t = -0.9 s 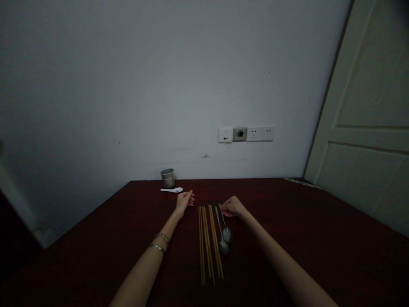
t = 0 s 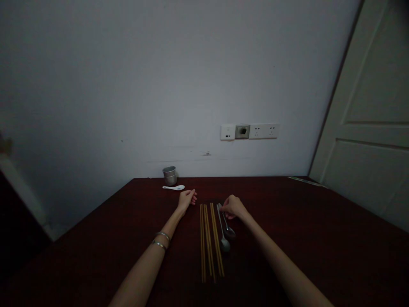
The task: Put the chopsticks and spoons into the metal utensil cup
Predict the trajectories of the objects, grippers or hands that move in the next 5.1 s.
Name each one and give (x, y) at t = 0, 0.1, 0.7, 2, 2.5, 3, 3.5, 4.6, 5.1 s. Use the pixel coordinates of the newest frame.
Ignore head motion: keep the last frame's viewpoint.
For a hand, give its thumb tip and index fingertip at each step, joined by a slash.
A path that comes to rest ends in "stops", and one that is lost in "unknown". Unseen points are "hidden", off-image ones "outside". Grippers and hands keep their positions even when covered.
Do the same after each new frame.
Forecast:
white ceramic spoon: (175, 188) (175, 188) (175, 188) (175, 188) (202, 190) (222, 200) (224, 203) (232, 213) (230, 214)
left hand: (196, 189)/(196, 195) (196, 189)/(196, 196) (196, 189)/(196, 194) (166, 184)/(164, 184) (199, 174)/(199, 175) (221, 180)/(220, 182) (220, 181)/(220, 182) (210, 195)/(208, 199) (209, 195)/(207, 199)
right hand: (220, 211)/(223, 210) (220, 211)/(223, 210) (225, 197)/(230, 203) (235, 193)/(234, 199) (231, 190)/(230, 193) (222, 193)/(221, 192) (220, 196)/(222, 197) (229, 209)/(232, 210) (228, 211)/(232, 211)

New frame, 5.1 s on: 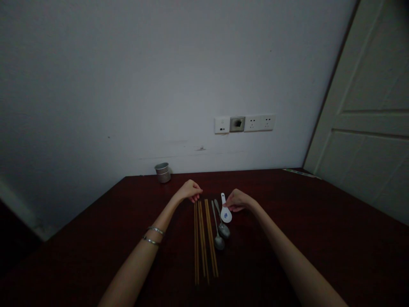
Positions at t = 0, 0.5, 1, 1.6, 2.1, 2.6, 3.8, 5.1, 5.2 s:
metal utensil cup: (163, 172) (163, 172) (163, 172) (163, 172) (163, 172) hidden (163, 172) (208, 182) (208, 182)
left hand: (203, 192)/(201, 196) (202, 193)/(201, 196) (201, 193)/(201, 196) (199, 193)/(199, 196) (197, 194)/(197, 197) (171, 168)/(167, 165) (168, 171)/(158, 168) (211, 183)/(206, 174) (212, 183)/(206, 174)
right hand: (222, 207)/(227, 207) (221, 206)/(225, 207) (224, 196)/(228, 202) (242, 193)/(243, 190) stops

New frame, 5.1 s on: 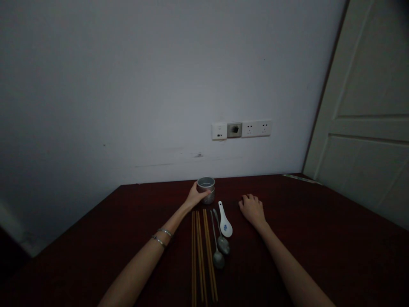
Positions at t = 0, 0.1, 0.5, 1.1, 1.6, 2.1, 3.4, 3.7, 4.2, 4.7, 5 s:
metal utensil cup: (206, 190) (206, 190) (206, 191) (197, 205) stops
pair of wooden chopsticks: (194, 257) (194, 257) (194, 257) (194, 257) (195, 256) (195, 256) (193, 248) (196, 220) (209, 214) stops
left hand: (210, 192)/(204, 182) (210, 192)/(204, 182) (207, 198)/(195, 180) (192, 215)/(190, 212) (194, 224)/(188, 229) (196, 224)/(189, 228) (196, 209)/(192, 211) (199, 188)/(194, 194) (210, 182)/(207, 187) stops
right hand: (242, 201)/(243, 199) (242, 201)/(243, 199) (242, 201)/(243, 199) (242, 202)/(243, 199) (242, 203)/(243, 200) (242, 203)/(243, 199) (242, 203)/(243, 201) (242, 203)/(243, 201) (242, 202)/(243, 201) (213, 199)/(206, 195) (206, 201)/(204, 202)

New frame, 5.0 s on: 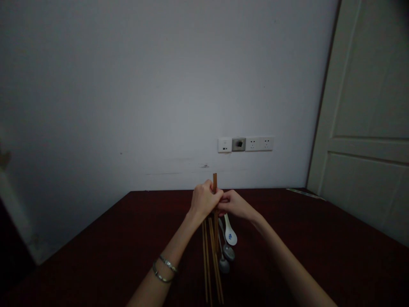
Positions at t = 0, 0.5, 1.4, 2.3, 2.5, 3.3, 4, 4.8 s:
left hand: (217, 190)/(215, 193) (220, 183)/(220, 181) (224, 183)/(224, 184) (228, 184)/(228, 188) (227, 185)/(228, 187) (226, 185)/(228, 184) (225, 185)/(227, 185) (226, 187)/(227, 188)
right hand: (214, 207)/(213, 209) (220, 204)/(218, 208) (218, 195)/(213, 201) (220, 196)/(215, 204) (221, 198)/(215, 205) stops

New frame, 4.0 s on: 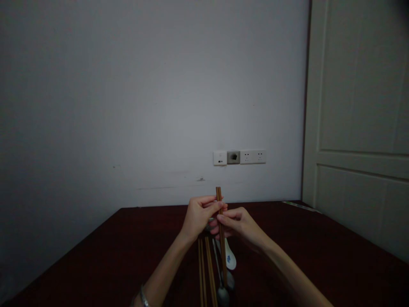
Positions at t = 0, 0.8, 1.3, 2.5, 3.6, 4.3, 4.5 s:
left hand: (223, 202)/(225, 201) (225, 205)/(226, 205) (224, 202)/(224, 200) (229, 209)/(232, 204) (221, 204)/(222, 202) (217, 200)/(216, 200) (218, 202)/(216, 201)
right hand: (220, 218)/(212, 224) (219, 219)/(213, 228) (231, 208)/(225, 201) (225, 204)/(220, 188) (229, 220)/(218, 206) (214, 224)/(212, 223) (214, 225)/(212, 224)

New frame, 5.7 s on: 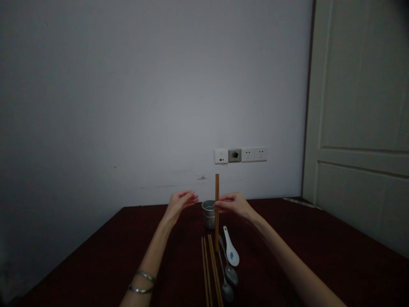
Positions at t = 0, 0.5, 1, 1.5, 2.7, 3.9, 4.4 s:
pair of wooden chopsticks: (217, 212) (208, 181) (206, 194) (206, 198) stops
left hand: (195, 193)/(195, 194) (187, 212)/(189, 216) (189, 214)/(190, 218) stops
right hand: (216, 204)/(215, 204) (207, 176)/(207, 176) (204, 189)/(205, 188) (204, 194)/(205, 195) (204, 196)/(205, 196) (204, 196)/(205, 197) (217, 195)/(216, 197)

